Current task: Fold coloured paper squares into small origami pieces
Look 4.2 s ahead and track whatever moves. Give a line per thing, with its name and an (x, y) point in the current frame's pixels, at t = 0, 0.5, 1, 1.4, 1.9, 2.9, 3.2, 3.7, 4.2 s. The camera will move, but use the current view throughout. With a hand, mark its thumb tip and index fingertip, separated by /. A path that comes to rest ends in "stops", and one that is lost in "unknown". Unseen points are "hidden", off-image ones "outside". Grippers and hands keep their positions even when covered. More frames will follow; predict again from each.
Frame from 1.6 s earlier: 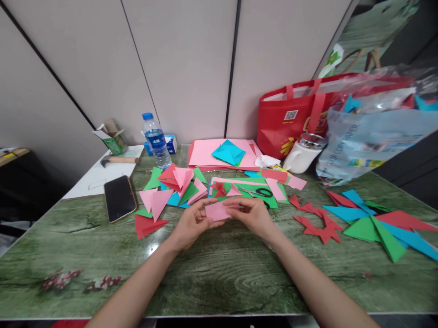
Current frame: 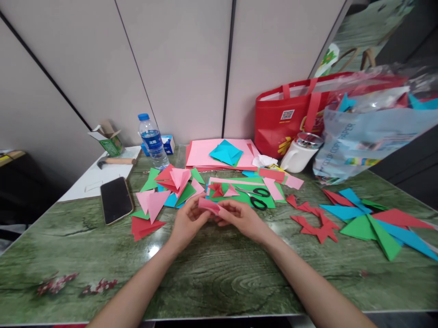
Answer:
pink origami paper: (211, 207) (214, 207) (218, 207) (220, 212) (218, 202) (211, 201) stops
left hand: (211, 212)/(210, 197) (212, 213)/(202, 189) (212, 211)/(207, 197) (205, 204)/(206, 195) unknown
right hand: (218, 214)/(213, 209) (225, 202)/(219, 202) (224, 208)/(225, 201) (223, 212)/(223, 210) (228, 202)/(228, 201) (222, 206)/(225, 202) (222, 211)/(220, 210) (216, 215)/(221, 210) (216, 215)/(221, 211)

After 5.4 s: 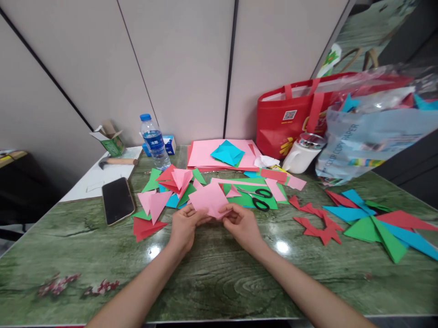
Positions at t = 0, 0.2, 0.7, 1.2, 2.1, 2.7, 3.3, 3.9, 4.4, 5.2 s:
pink origami paper: (210, 200) (213, 205) (215, 202) (217, 200) (218, 199) (218, 199) (217, 198) (214, 205) (215, 208) (218, 204)
left hand: (209, 209)/(206, 205) (209, 210)/(206, 206) (208, 208)/(205, 203) (211, 211)/(214, 205) (217, 216)/(214, 201) (217, 217)/(217, 209) (214, 214)/(212, 206) (204, 205)/(199, 193) (208, 208)/(208, 199) (215, 215)/(215, 201)
right hand: (224, 220)/(221, 212) (230, 213)/(220, 211) (219, 219)/(215, 211) (219, 217)/(219, 216) (221, 212)/(224, 211) (221, 213)/(224, 214) (226, 209)/(233, 202) (223, 217)/(218, 213) (215, 225)/(214, 220) (222, 213)/(224, 218)

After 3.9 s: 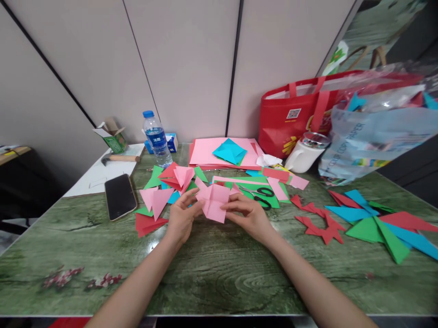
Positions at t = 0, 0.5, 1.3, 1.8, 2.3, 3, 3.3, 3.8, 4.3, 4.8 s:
left hand: (206, 202)/(200, 190) (210, 205)/(209, 196) (217, 212)/(216, 199) (217, 212)/(216, 199) (216, 212)/(216, 198) (215, 211)/(215, 202) (216, 213)/(215, 205) (211, 208)/(208, 199) (208, 203)/(204, 192) (211, 206)/(211, 197)
right hand: (225, 214)/(219, 210) (217, 222)/(216, 217) (223, 210)/(226, 215) (220, 215)/(220, 214) (221, 213)/(219, 209) (220, 214)/(218, 210) (219, 214)/(224, 211) (226, 209)/(228, 202) (226, 213)/(218, 209) (224, 216)/(218, 208)

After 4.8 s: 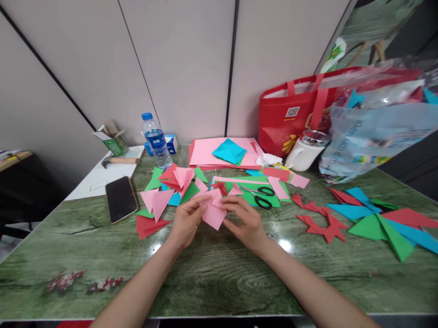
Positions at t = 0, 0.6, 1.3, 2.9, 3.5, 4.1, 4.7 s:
left hand: (211, 207)/(211, 197) (215, 214)/(214, 198) (219, 214)/(216, 197) (212, 206)/(216, 199) (220, 216)/(223, 208) (220, 217)/(219, 204) (219, 215)/(216, 199)
right hand: (224, 217)/(218, 209) (220, 225)/(216, 223) (222, 215)/(224, 211) (222, 213)/(226, 211) (223, 213)/(224, 210) (226, 220)/(223, 208) (229, 210)/(228, 206)

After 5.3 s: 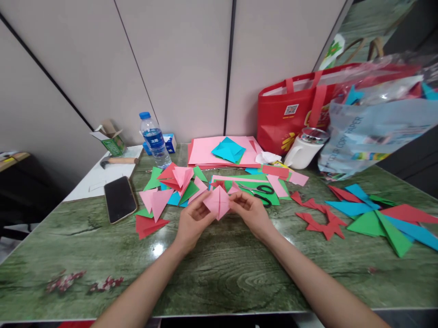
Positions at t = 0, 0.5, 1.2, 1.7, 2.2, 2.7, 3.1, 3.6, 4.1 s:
pink origami paper: (218, 202) (223, 219) (224, 228) (225, 232) (227, 234) (227, 235) (223, 227) (218, 214) (217, 202)
left hand: (218, 212)/(212, 192) (215, 208)/(214, 208) (224, 217)/(222, 230) (224, 222)/(219, 229) (227, 223)/(222, 237) (226, 224)/(217, 236) (222, 216)/(218, 227) (215, 212)/(216, 214) (211, 212)/(212, 207)
right hand: (227, 203)/(230, 202) (226, 205)/(223, 199) (221, 214)/(218, 208) (219, 215)/(217, 212) (221, 216)/(215, 212) (218, 218)/(217, 217) (221, 212)/(220, 215) (223, 212)/(219, 209) (231, 208)/(225, 208)

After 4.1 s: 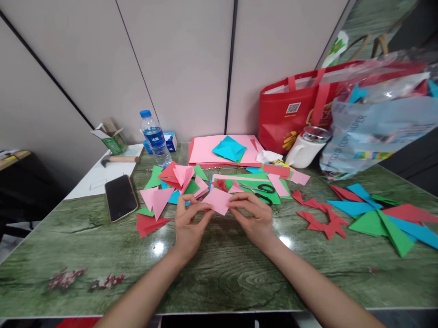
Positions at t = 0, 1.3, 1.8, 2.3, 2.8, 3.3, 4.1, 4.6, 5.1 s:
left hand: (212, 211)/(213, 206) (217, 215)/(223, 205) (216, 213)/(218, 210) (216, 211)/(216, 206) (218, 211)/(208, 192) (217, 210)/(201, 187) (215, 207)/(201, 189) (216, 209)/(204, 193) (220, 211)/(216, 208)
right hand: (232, 207)/(226, 207) (232, 208)/(225, 208) (228, 211)/(223, 210) (223, 210)/(225, 210) (223, 211)/(222, 210) (221, 212)/(221, 210) (221, 211)/(224, 212) (218, 215)/(225, 197) (219, 214)/(219, 211)

